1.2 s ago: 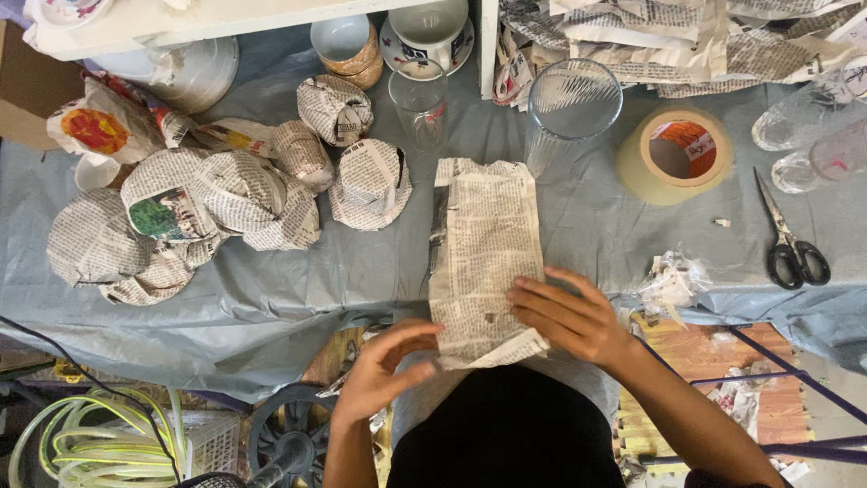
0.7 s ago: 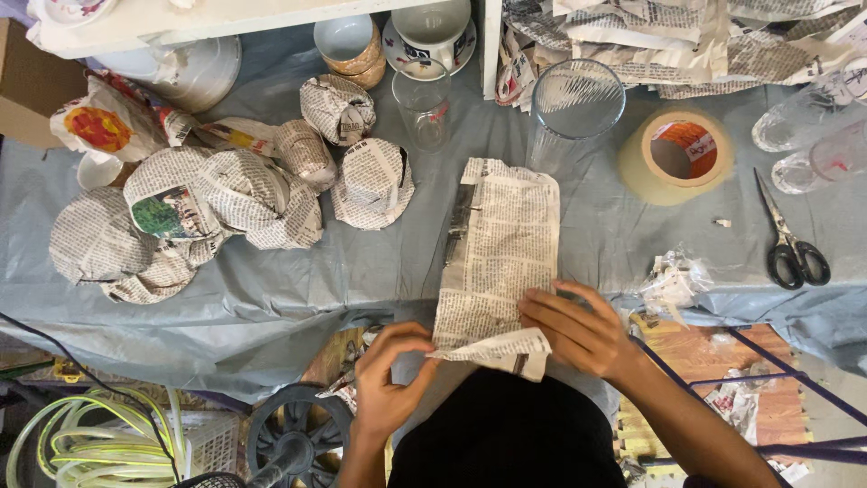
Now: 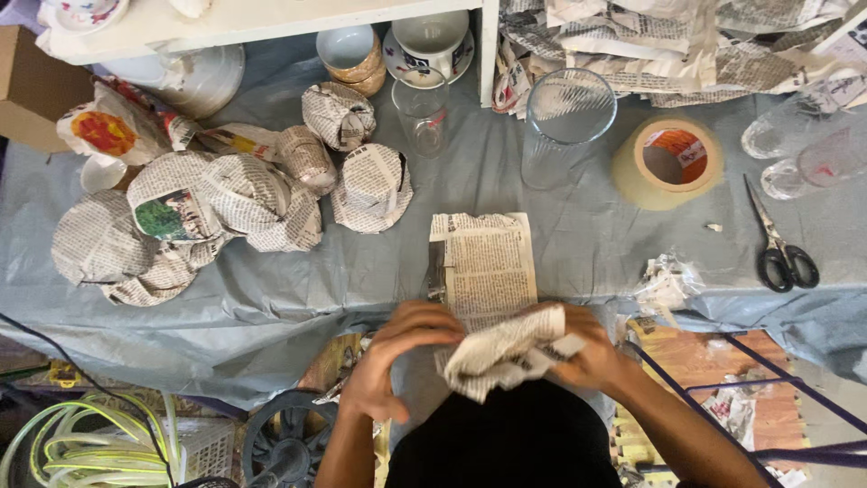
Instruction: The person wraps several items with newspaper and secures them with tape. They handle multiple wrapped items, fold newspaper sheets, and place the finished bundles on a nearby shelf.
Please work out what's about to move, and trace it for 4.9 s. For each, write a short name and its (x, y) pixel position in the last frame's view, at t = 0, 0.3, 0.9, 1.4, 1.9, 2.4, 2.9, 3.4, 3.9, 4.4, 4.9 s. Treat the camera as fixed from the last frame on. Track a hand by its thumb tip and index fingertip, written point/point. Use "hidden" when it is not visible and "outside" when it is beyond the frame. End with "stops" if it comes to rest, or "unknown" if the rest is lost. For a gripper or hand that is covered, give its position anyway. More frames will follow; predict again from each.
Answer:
newspaper sheet: (493, 305) (492, 280) (503, 259) (499, 262) (487, 251) (490, 271) (602, 241) outside outside outside outside
left hand: (428, 415)/(441, 345) (454, 308)/(441, 313) (465, 278)/(462, 248) (464, 270)/(459, 231) (464, 258)/(440, 259) (453, 253)/(461, 233) (461, 264)/(462, 233) (474, 269)/(464, 234) stops
right hand: (527, 352)/(524, 334) (522, 291)/(534, 266) (490, 310)/(499, 283) (526, 313)/(507, 283) (517, 237)/(533, 219) (510, 315)/(499, 268) (638, 272)/(642, 237) (741, 82)/outside (675, 43)/outside (646, 2)/outside outside

